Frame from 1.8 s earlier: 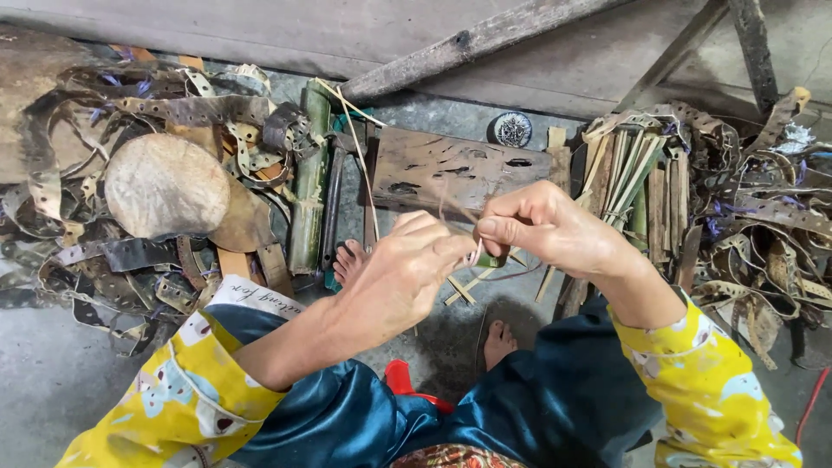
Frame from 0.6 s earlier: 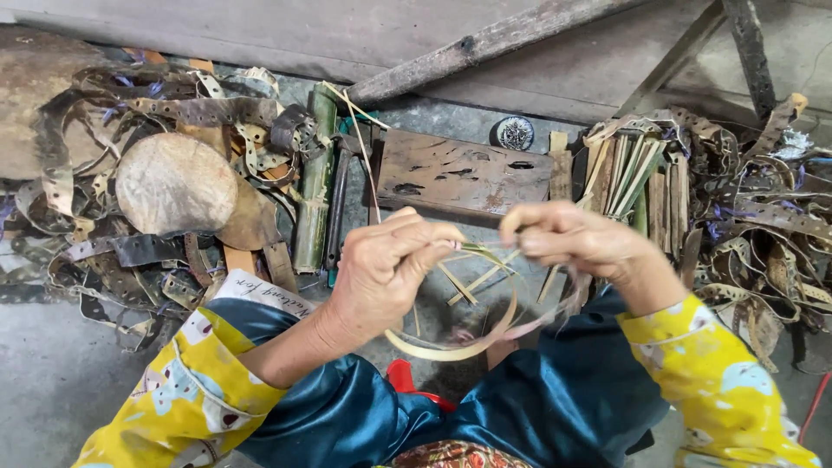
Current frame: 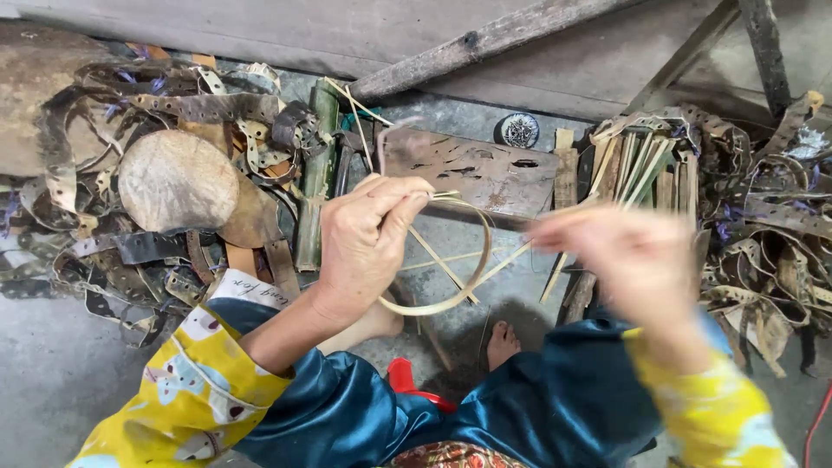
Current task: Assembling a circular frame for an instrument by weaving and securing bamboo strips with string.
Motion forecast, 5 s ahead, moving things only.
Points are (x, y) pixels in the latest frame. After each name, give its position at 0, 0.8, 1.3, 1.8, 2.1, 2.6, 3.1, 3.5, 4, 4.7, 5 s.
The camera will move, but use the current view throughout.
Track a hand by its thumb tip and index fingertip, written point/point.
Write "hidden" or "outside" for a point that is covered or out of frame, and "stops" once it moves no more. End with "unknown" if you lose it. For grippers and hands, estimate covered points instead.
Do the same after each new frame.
green bamboo hoop: (433, 255) (410, 229) (421, 264) (447, 313) (425, 306) (438, 350) (435, 317) (425, 269) (423, 269) (435, 287) (429, 297)
pink plastic string: (501, 224) (434, 223) (554, 246) (510, 314) (470, 385) (475, 393) (490, 382) (434, 245) (436, 240) (458, 235) (467, 252)
left hand: (420, 200)/(431, 190) (388, 168)/(404, 166) (425, 212)/(440, 202) (454, 281)/(462, 265) (423, 243)/(438, 242) (436, 261)/(438, 286) (423, 236)/(428, 255) (421, 223)/(426, 213) (411, 207)/(412, 223) (439, 225)/(459, 225) (447, 269)/(443, 260)
right hand: (565, 224)/(546, 234) (444, 262)/(424, 248) (630, 234)/(627, 235) (491, 207)/(491, 218) (419, 322)/(425, 343) (421, 329)/(431, 356) (447, 314)/(448, 344) (446, 303)/(436, 238) (448, 265)/(440, 262) (488, 216)/(470, 236) (477, 217)/(469, 247)

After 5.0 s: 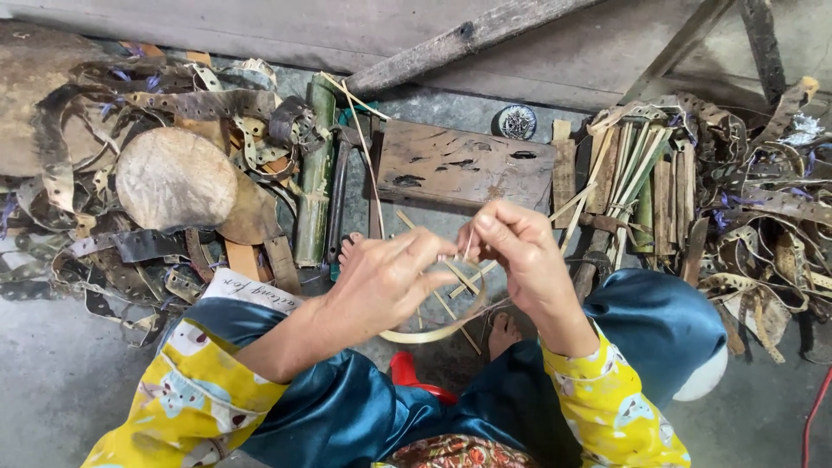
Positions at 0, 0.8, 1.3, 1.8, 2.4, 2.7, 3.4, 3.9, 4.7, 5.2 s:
green bamboo hoop: (432, 299) (448, 355) (411, 286) (407, 248) (407, 265) (412, 295) (460, 322) (439, 295) (478, 307) (462, 248)
pink plastic string: (469, 250) (472, 317) (444, 259) (415, 213) (422, 228) (450, 244) (418, 407) (456, 249) (460, 298) (458, 286)
left hand: (450, 270)/(445, 260) (453, 317)/(455, 304) (393, 222)/(395, 227) (395, 196)/(401, 205) (410, 213)/(410, 210) (425, 238)/(439, 240) (465, 314)/(489, 295) (430, 248)/(454, 240) (452, 231)/(468, 266) (444, 258)/(446, 263)
right hand: (479, 213)/(471, 244) (457, 317)/(451, 314) (474, 296)/(465, 300) (463, 265)/(444, 225) (436, 247)/(426, 245) (471, 221)/(472, 237) (433, 294)/(426, 296) (467, 227)/(443, 219) (459, 259)/(480, 265) (532, 224)/(542, 209)

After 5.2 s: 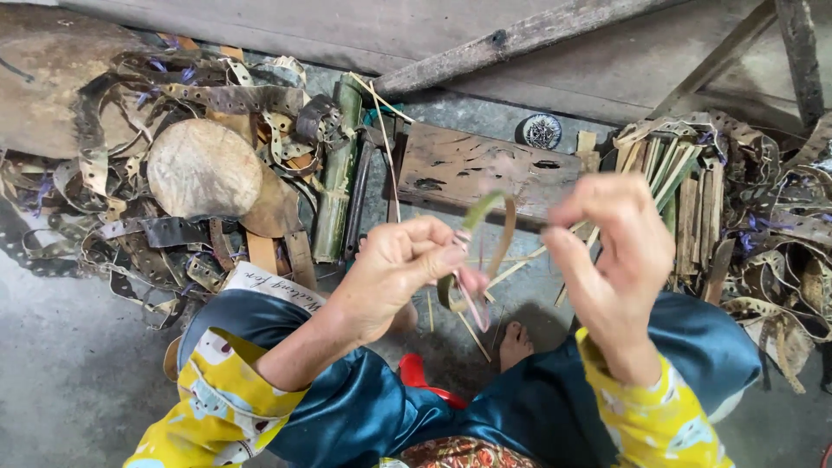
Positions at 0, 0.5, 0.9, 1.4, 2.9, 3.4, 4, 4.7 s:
green bamboo hoop: (477, 250) (491, 233) (522, 246) (517, 233) (492, 248) (487, 229) (483, 214) (488, 236)
pink plastic string: (471, 286) (506, 266) (535, 289) (540, 268) (511, 270) (536, 274) (507, 268) (499, 269)
left hand: (459, 258)/(460, 263) (474, 251)/(474, 247) (513, 279)/(511, 275) (523, 265)/(521, 258) (528, 293)/(520, 276) (508, 278)/(501, 263) (500, 260)/(496, 251) (490, 269)/(487, 257)
right hand: (548, 230)/(558, 215) (472, 303)/(473, 298) (504, 294)/(511, 298) (531, 280)/(533, 294) (531, 265)/(530, 276) (552, 279)/(563, 282) (508, 297)/(513, 323) (480, 302)/(476, 299)

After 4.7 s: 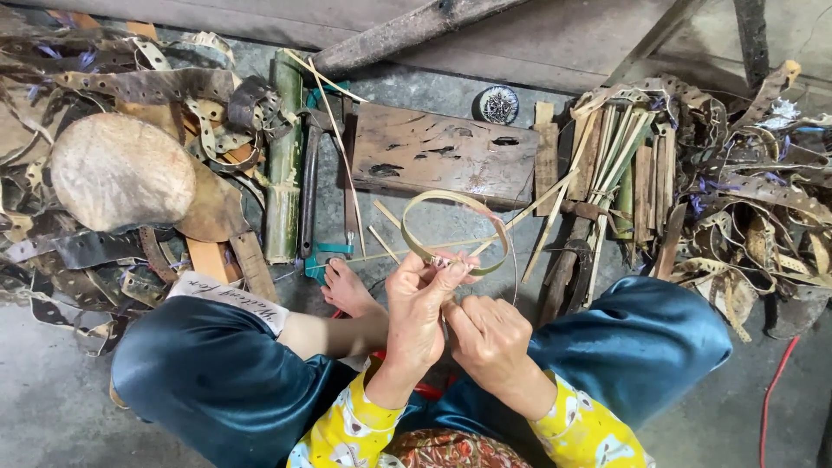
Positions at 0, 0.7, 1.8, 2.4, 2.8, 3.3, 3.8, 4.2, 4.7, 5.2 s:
green bamboo hoop: (454, 234) (366, 204) (422, 215) (442, 212) (457, 204) (488, 244) (497, 215) (471, 218) (445, 205) (457, 211)
pink plastic string: (468, 268) (356, 241) (466, 255) (466, 258) (471, 259) (464, 264) (475, 265) (468, 267) (466, 260) (470, 260)
left hand: (459, 270)/(455, 257) (354, 226)/(346, 221) (463, 248)/(454, 250) (474, 258)/(467, 261) (474, 261)/(465, 261) (465, 258)/(465, 250) (478, 265)/(472, 257) (470, 255)/(461, 258) (454, 245)/(447, 249) (458, 247)/(454, 247)
right hand: (451, 305)/(447, 302) (446, 391)/(444, 349) (467, 258)/(471, 225) (482, 254)/(476, 261) (493, 245)/(488, 260) (478, 263)/(471, 263) (493, 267)/(485, 264) (497, 278)/(477, 264) (471, 271)/(474, 247) (469, 263)/(471, 261)

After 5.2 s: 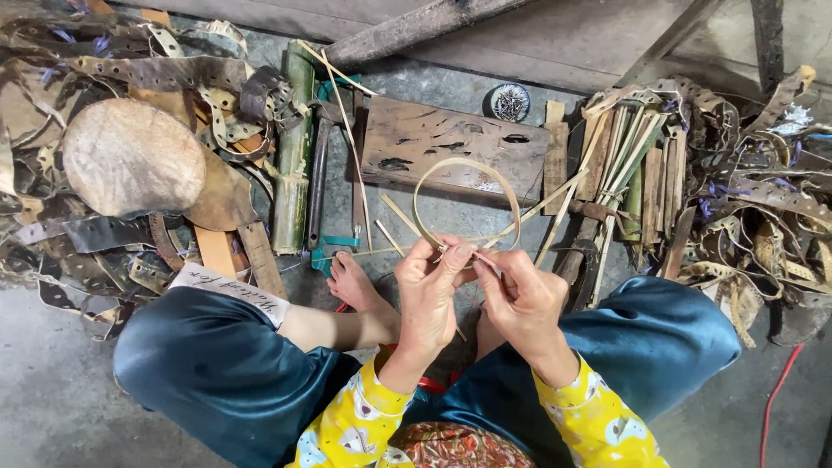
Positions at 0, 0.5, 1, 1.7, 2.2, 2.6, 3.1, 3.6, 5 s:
green bamboo hoop: (467, 208) (466, 219) (474, 219) (471, 237) (474, 242) (480, 248) (483, 251) (499, 283) (454, 247)
pink plastic string: (478, 257) (467, 257) (482, 262) (494, 266) (494, 279) (517, 317) (486, 400) (491, 356) (397, 238)
left hand: (467, 244)/(462, 244) (477, 257)/(467, 252) (472, 257)/(461, 256) (500, 314)/(476, 263) (492, 287)/(504, 250) (485, 283)/(516, 267) (487, 294)/(482, 296) (493, 297)/(490, 293) (479, 302)/(476, 293)
right hand: (478, 260)/(480, 258) (498, 270)/(485, 257) (487, 271)/(487, 267) (494, 274)/(497, 270) (506, 276)/(491, 276) (507, 291)/(520, 313) (523, 300)/(530, 322) (514, 313)/(517, 332) (557, 337)/(577, 322)

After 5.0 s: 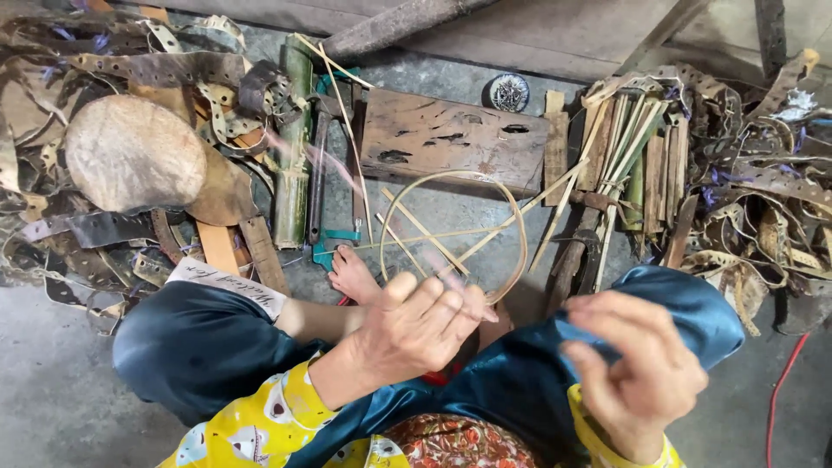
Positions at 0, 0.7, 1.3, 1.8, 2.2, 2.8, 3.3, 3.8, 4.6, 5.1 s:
green bamboo hoop: (454, 239) (462, 245) (497, 271) (500, 291) (452, 257) (439, 248) (465, 297) (457, 283) (447, 305) (435, 292)
pink plastic string: (397, 231) (491, 215) (476, 320) (462, 319) (454, 312) (467, 357) (488, 406) (446, 325) (440, 191) (459, 233)
left hand: (480, 295)/(476, 286) (471, 295)/(474, 276) (464, 300)/(469, 303) (461, 293)/(456, 288) (423, 260)/(423, 264) (425, 282)/(422, 278) (467, 357)/(462, 366) (446, 338)/(441, 350) (440, 332)/(431, 340) (432, 323)/(424, 335)
right hand: (559, 330)/(580, 315) (532, 400)/(516, 395) (474, 380)/(485, 386) (466, 373)/(467, 372) (474, 415)/(462, 390) (586, 350)/(568, 316) (497, 342)/(476, 353) (457, 319)/(457, 312) (492, 329)/(488, 331) (471, 334)/(482, 346)

